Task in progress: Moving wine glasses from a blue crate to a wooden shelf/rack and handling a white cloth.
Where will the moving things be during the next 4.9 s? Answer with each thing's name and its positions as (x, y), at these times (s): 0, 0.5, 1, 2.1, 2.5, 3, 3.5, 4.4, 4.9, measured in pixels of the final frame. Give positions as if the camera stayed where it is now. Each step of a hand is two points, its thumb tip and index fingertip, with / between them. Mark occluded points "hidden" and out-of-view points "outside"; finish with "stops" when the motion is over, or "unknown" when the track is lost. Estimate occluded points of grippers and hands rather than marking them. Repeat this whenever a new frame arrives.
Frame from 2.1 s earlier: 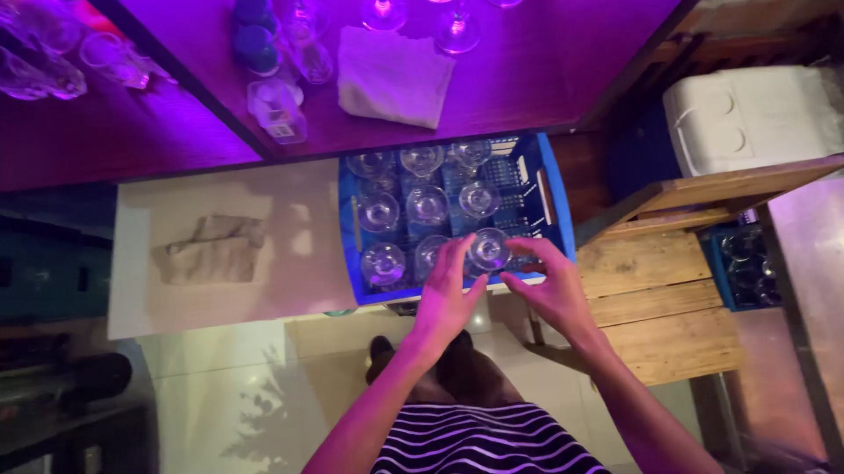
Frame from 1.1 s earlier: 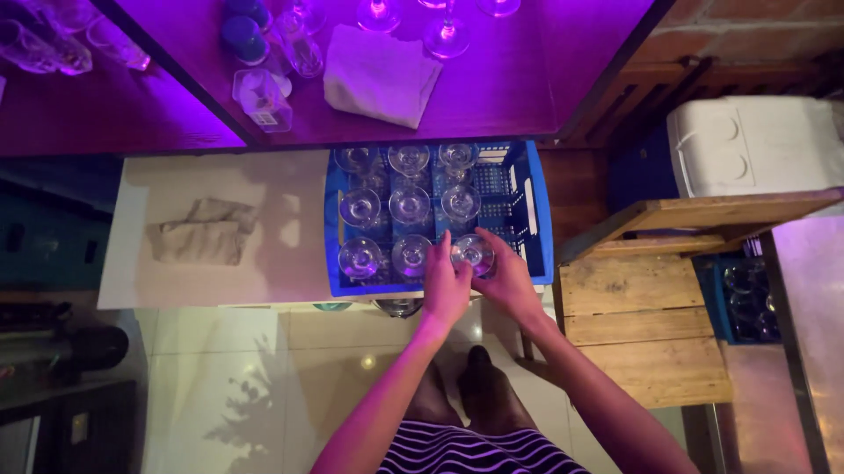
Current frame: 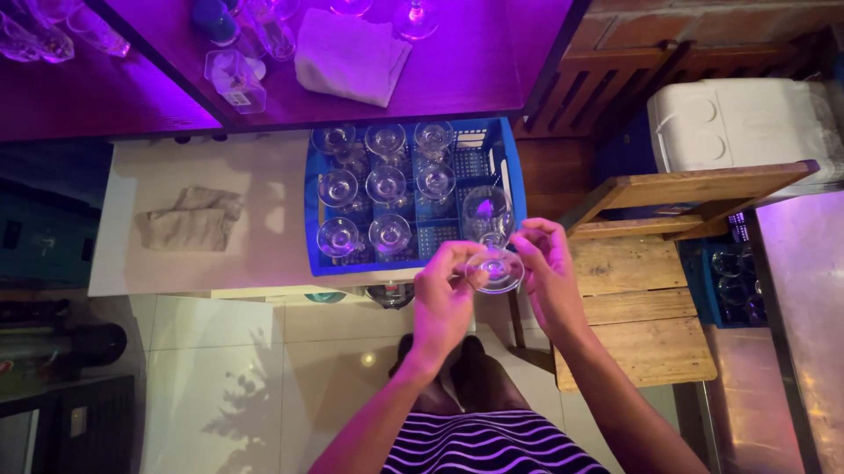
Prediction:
clear wine glass: (489, 237) (565, 258) (619, 290) (825, 364) (803, 349) (732, 293) (710, 282) (690, 280) (683, 284)
left hand: (488, 271)/(482, 249) (531, 312)/(543, 312) (625, 329)/(604, 265) outside outside (815, 326)/(792, 284) (782, 309)/(759, 271) (763, 310)/(733, 268) (753, 320)/(726, 280)
right hand: (524, 240)/(527, 223) (567, 266)/(580, 221) (610, 325)/(657, 263) outside outside (791, 322)/(804, 283) (769, 309)/(780, 271) (751, 309)/(763, 273) (749, 322)/(771, 279)

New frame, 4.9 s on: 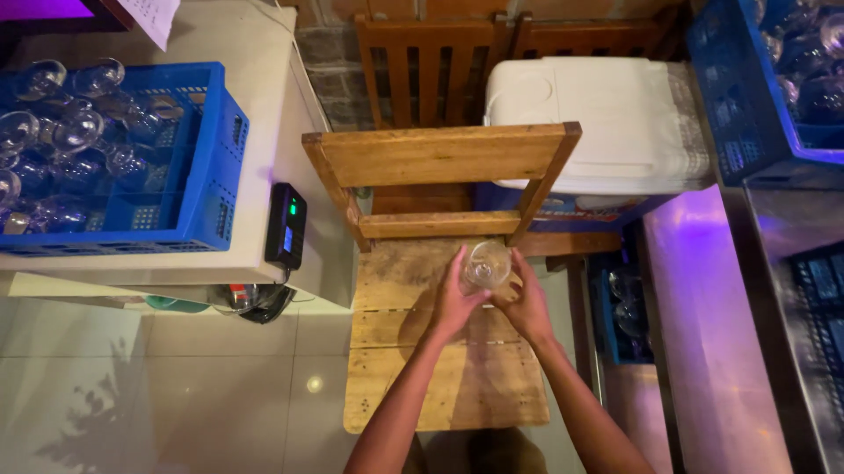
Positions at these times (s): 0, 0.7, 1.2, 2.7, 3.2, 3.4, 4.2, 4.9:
left hand: (491, 293)/(462, 245) (360, 343)/(337, 308) (224, 366)/(195, 328) outside outside outside outside outside
right hand: (488, 295)/(516, 248) (413, 359)/(445, 299) (265, 373)/(277, 307) outside outside outside outside outside

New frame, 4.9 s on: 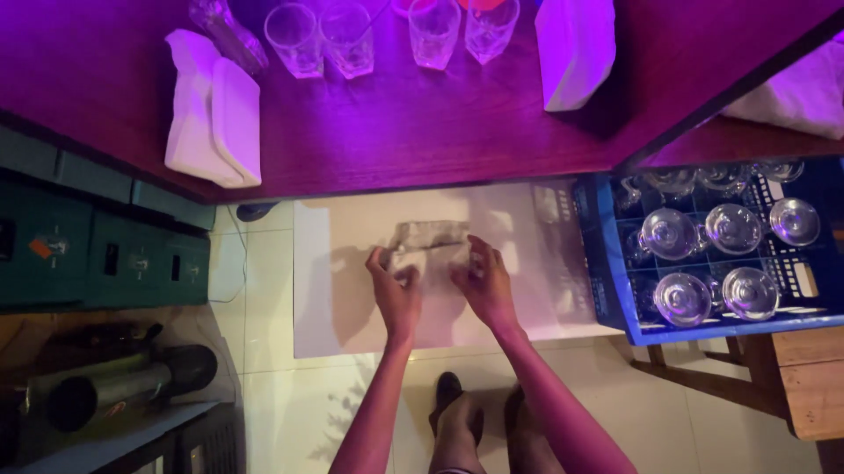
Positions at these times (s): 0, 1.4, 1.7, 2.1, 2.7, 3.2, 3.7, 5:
clear wine glass: (736, 292) (736, 292) (736, 292) (736, 292) (736, 292) (736, 292) (727, 305) outside
folded white cloth: (430, 250) (421, 135) (410, 127) (402, 124) (434, 137) stops
left hand: (414, 267)/(379, 248) (387, 115)/(338, 78) (368, 130)/(310, 73) (379, 121)/(362, 81) (640, 287)/(636, 262) (758, 341)/(778, 279) (749, 323)/(765, 274) outside
right hand: (454, 273)/(474, 237) (450, 118)/(459, 85) (440, 109)/(464, 42) (427, 113)/(441, 49) (666, 282)/(712, 238) (774, 335)/(832, 275) (755, 328)/(777, 280) outside

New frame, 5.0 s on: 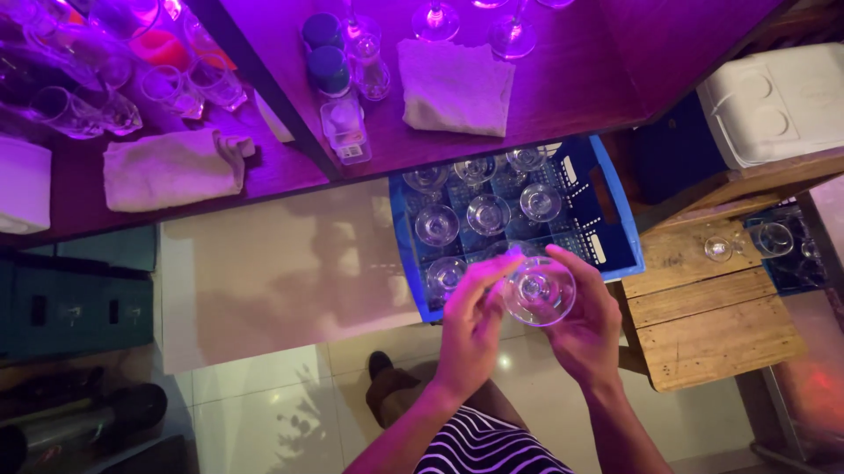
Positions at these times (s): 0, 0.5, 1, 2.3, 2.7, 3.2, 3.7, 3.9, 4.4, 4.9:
clear wine glass: (534, 286) (501, 281) (446, 278) (331, 280) (365, 277) (371, 277) (353, 276) (347, 277) (343, 275) (407, 268)
left hand: (509, 287)/(516, 259) (471, 270)/(520, 277) (448, 315)/(407, 240) (317, 319)/(290, 247) (367, 309)/(339, 239) (382, 300)/(343, 245) (363, 295)/(326, 247) (350, 298)/(319, 249) (348, 296)/(312, 241) (410, 304)/(381, 221)
right hand: (520, 305)/(553, 247) (514, 342)/(513, 345) (474, 307)/(471, 243) (311, 319)/(322, 247) (360, 312)/(378, 242) (377, 311)/(398, 246) (369, 305)/(374, 248) (365, 292)/(365, 251) (351, 301)/(357, 245) (410, 309)/(435, 245)

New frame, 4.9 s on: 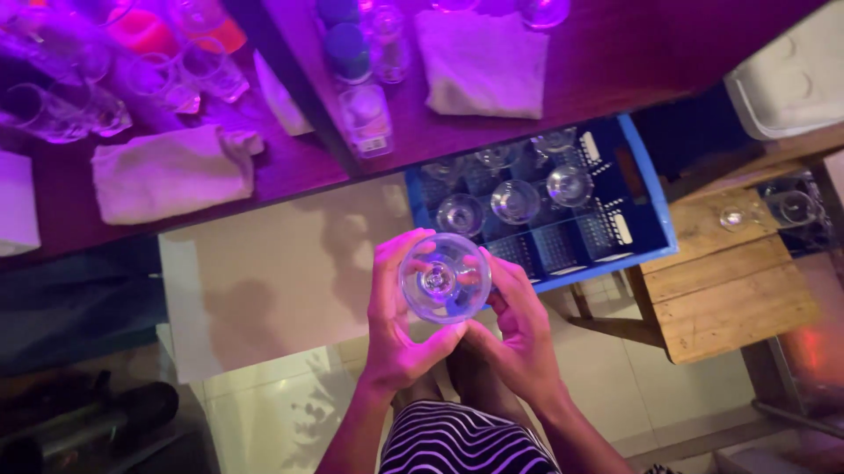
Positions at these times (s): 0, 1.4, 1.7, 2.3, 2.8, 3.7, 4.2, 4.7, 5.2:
clear wine glass: (443, 278) (724, 332) (705, 294) (695, 261) (688, 246) (685, 241) (683, 213) stops
left hand: (460, 325)/(422, 233) outside (818, 333)/(810, 278) (796, 275)/(782, 231) (783, 251)/(766, 212) (779, 245)/(752, 207) (772, 265)/(733, 237) (755, 283)/(712, 252) (602, 334)/(581, 314)
right hand: (456, 327)/(479, 255) outside (813, 332)/(830, 297) (792, 273)/(793, 248) (779, 249)/(780, 227) (774, 257)/(776, 231) (776, 275)/(783, 247) (760, 285)/(767, 247) (630, 328)/(633, 283)

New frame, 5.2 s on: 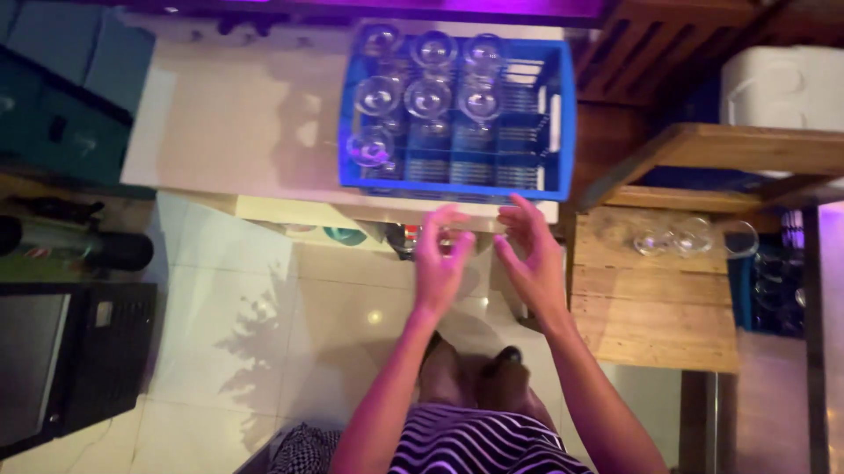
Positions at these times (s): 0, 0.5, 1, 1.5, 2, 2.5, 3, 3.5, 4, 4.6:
clear wine glass: (373, 154) (373, 154) (351, 136) (356, 120) (387, 131) (484, 184) (678, 275) (744, 301) (687, 285) (648, 260)
left hand: (469, 236)/(457, 209) (340, 175)/(309, 149) (340, 145)/(333, 126) (332, 110)/(335, 104) (373, 152)/(369, 137) (425, 232)/(422, 224) (678, 315)/(678, 231) (758, 337)/(760, 269) (714, 310)/(691, 261) (676, 276)/(652, 240)
right hand: (497, 240)/(514, 195) (378, 178)/(386, 136) (348, 148)/(349, 122) (356, 132)/(358, 104) (416, 135)/(410, 115) (471, 179)/(500, 137) (657, 311)/(726, 246) (736, 329)/(794, 276) (695, 311)/(731, 268) (663, 278)/(678, 258)

